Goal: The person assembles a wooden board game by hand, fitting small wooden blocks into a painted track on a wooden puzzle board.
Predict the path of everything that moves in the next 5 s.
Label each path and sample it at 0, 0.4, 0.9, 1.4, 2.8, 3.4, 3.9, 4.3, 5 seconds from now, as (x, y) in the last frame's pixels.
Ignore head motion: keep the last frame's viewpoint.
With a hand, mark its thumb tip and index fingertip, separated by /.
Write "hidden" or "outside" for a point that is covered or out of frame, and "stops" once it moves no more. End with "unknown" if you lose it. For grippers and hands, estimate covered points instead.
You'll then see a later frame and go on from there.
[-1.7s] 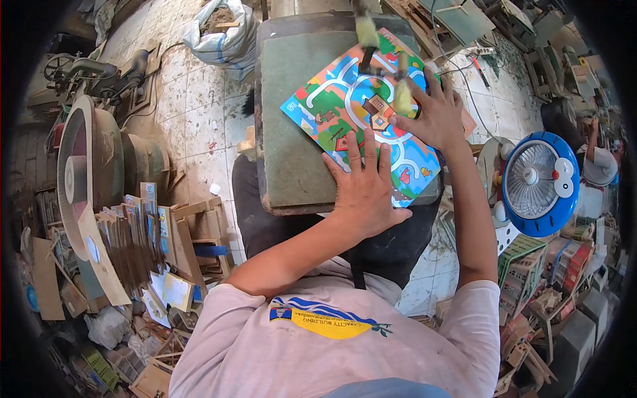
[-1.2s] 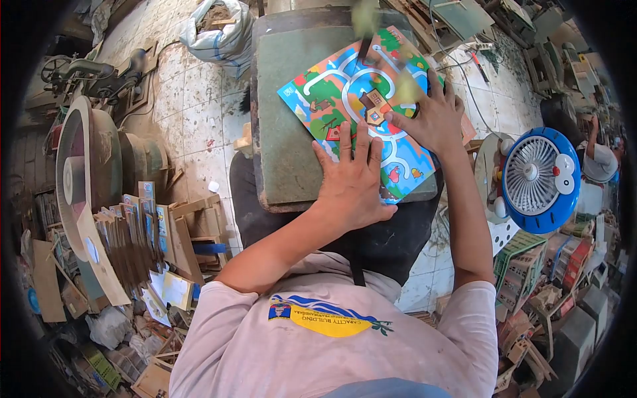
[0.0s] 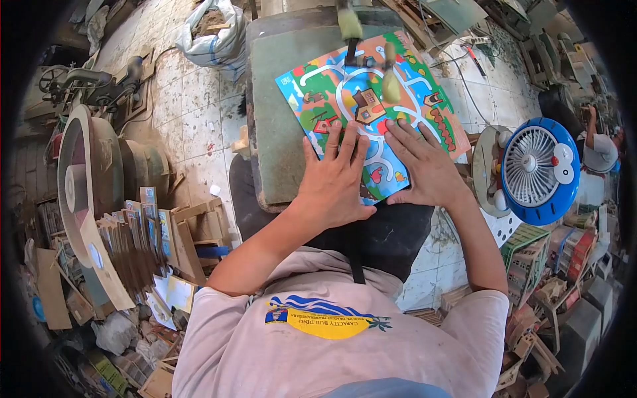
right hand: (388, 207)/(388, 134) (379, 202)/(384, 137) (367, 202)/(379, 137) (354, 202)/(372, 139) (347, 193)/(364, 135) (342, 187)/(362, 131) (360, 114)/(362, 82) (357, 105)/(354, 73) (359, 113)/(356, 73)

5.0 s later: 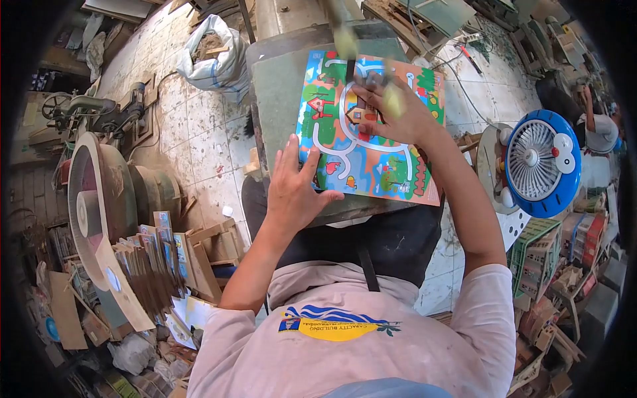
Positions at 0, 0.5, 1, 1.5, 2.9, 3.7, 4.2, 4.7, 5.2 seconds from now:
left hand: (336, 197)/(315, 148) (335, 195)/(315, 144) (330, 191)/(314, 140) (325, 185)/(312, 132) (304, 163)/(305, 113) (375, 220)/(368, 172) (358, 222)/(360, 172) (343, 218)/(352, 169) (330, 214)/(346, 165)
right hand: (362, 127)/(356, 88) (363, 121)/(355, 82) (362, 118)/(358, 80) (358, 120)/(360, 83) (353, 115)/(376, 80) (352, 122)/(361, 91) (355, 121)/(367, 94) (355, 120)/(370, 97) (357, 120)/(377, 98)

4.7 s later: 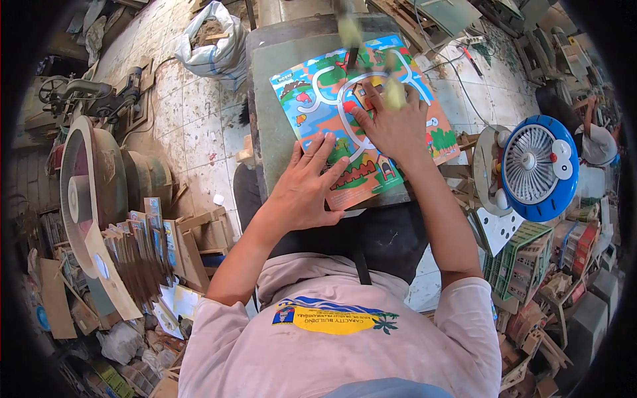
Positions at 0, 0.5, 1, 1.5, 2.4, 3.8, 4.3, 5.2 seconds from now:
colorful wooden maze puzzle board: (363, 112) (362, 114) (362, 115) (362, 115) (364, 110) (366, 105) (365, 102) (366, 96)
left hand: (335, 210)/(347, 160) (322, 205)/(341, 156) (334, 201)/(330, 161) unknown
right hand: (353, 111)/(370, 89) (355, 111)/(376, 91) (353, 124)/(360, 86) (352, 121)/(361, 84) (352, 115)/(366, 84) (357, 114)/(371, 84) (358, 108)/(374, 82) (357, 103)/(376, 74)

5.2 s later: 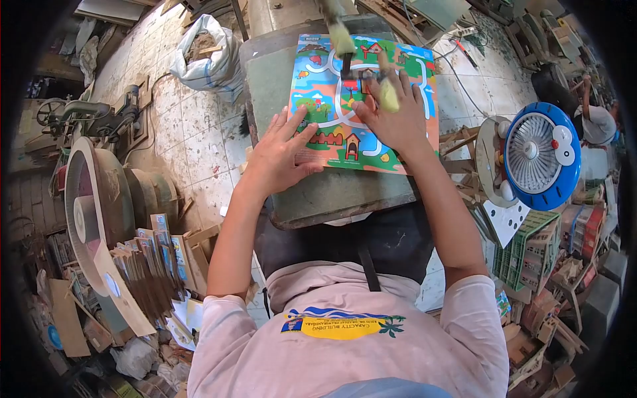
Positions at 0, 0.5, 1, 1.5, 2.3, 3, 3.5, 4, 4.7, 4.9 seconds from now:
colorful wooden maze puzzle board: (362, 99) (364, 98) (362, 100) (364, 102) (368, 111) (365, 132) (361, 139) (354, 140) (348, 140) (348, 137)
left hand: (314, 169)/(316, 125) (304, 162)/(313, 117) (326, 165)/(309, 127) (314, 157)/(310, 114) (345, 152)/(322, 110) (331, 134)/(328, 90) (322, 129)/(335, 87) (320, 124)/(340, 84) (315, 116)/(345, 81) (314, 116)/(344, 81)
right hand: (354, 106)/(371, 75) (354, 105)/(375, 75) (358, 96)/(357, 55) (361, 96)/(364, 59) (371, 99)/(380, 68) (400, 166)/(414, 133) (390, 225)/(399, 183) (361, 233)/(377, 196) (349, 235)/(363, 201) (344, 235)/(360, 200)

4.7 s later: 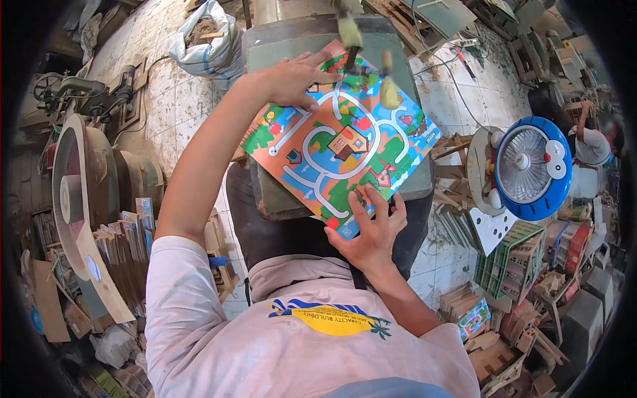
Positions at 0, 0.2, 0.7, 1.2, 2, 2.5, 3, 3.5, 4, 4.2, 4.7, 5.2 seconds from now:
colorful wooden maze puzzle board: (340, 135) (340, 133) (338, 131) (337, 130) (337, 121) (334, 121) (335, 119) (344, 119) (343, 113) (341, 112) (343, 105) (344, 98)
left hand: (310, 109)/(343, 78) (308, 109)/(342, 77) (313, 102)/(341, 77) (317, 89)/(344, 76) (319, 82)/(344, 76) (318, 79)/(339, 75) (316, 82)/(336, 69) (308, 93)/(323, 71) (308, 111)/(307, 81) (310, 114)/(304, 83) (311, 127)/(299, 95) (309, 148)/(301, 107)
right hand: (334, 231)/(350, 197) (329, 230)/(347, 196) (334, 243)/(350, 201) (320, 236)/(339, 199) (311, 229)/(326, 191) (339, 205)/(348, 172) (356, 200)/(361, 162) (347, 217)/(362, 180) (399, 185)/(402, 153) (394, 177)/(407, 148) (393, 155)/(404, 133) (345, 184)/(367, 137)

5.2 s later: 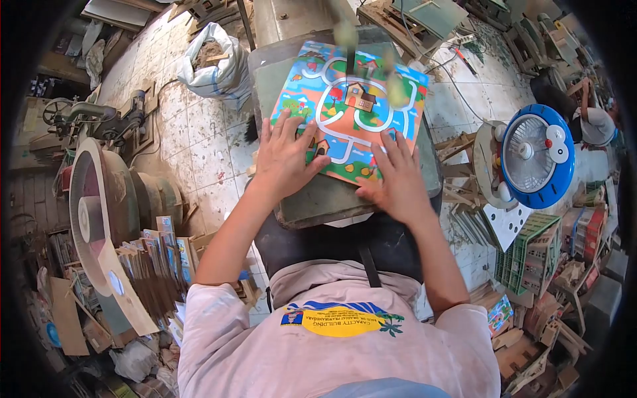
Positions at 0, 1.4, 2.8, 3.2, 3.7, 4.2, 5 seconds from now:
colorful wooden maze puzzle board: (350, 109) (341, 105) (330, 98) (329, 96) (327, 93) (337, 95) (366, 108)
left hand: (322, 159)/(311, 121) (347, 181)/(326, 145) (354, 176)/(333, 140) (358, 172)/(335, 137) (361, 167)/(336, 135) (340, 169)/(328, 129) (310, 150)/(309, 109)
right hand: (358, 190)/(375, 144) (365, 174)/(364, 115) (382, 158)/(361, 105) (384, 153)/(360, 100) (388, 144)/(359, 95) (373, 156)/(367, 105) (368, 172)/(364, 132)

